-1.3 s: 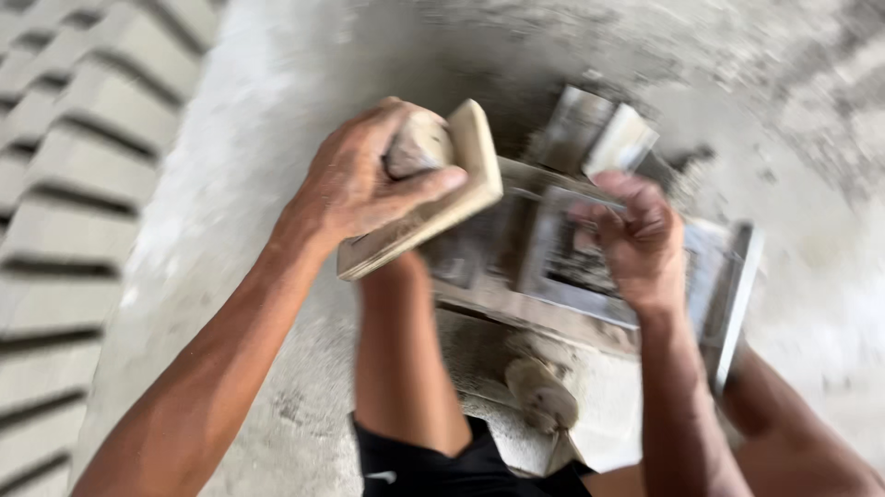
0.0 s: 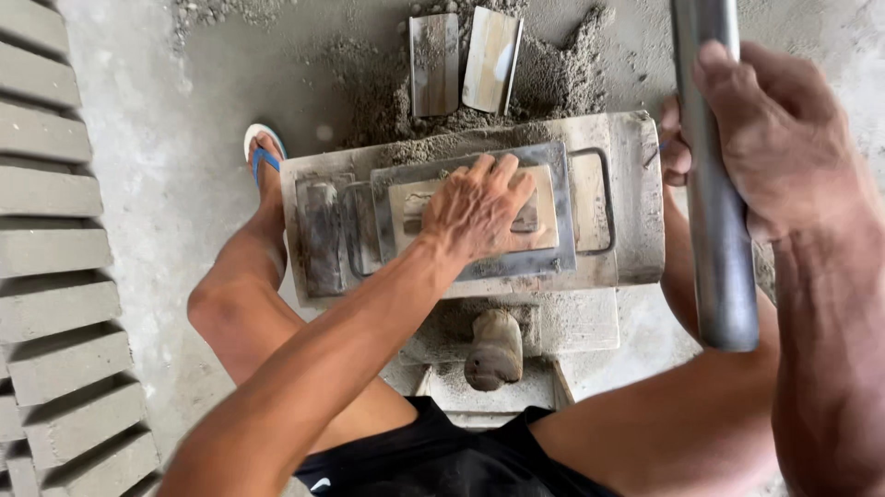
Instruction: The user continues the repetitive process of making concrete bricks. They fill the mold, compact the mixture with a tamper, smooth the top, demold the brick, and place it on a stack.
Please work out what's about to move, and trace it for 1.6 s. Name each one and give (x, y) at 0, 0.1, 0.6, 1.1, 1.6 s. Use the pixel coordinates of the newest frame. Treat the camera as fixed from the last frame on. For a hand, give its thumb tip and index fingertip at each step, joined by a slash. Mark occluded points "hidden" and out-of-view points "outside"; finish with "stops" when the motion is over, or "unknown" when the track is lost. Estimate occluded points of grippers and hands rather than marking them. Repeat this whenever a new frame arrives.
wooden tamper block with handle: (473, 213) (471, 216) (454, 219) (461, 214) (460, 229)
metal pipe: (716, 166) (700, 197) (476, 306) (504, 210) (551, 250)
left hand: (549, 248)/(512, 192) (550, 243)/(514, 193) (420, 285)/(407, 206) stops
right hand: (698, 60)/(682, 103) (678, 53)/(665, 114) (455, 286)/(452, 309) (464, 256)/(464, 286) (457, 277)/(462, 290)

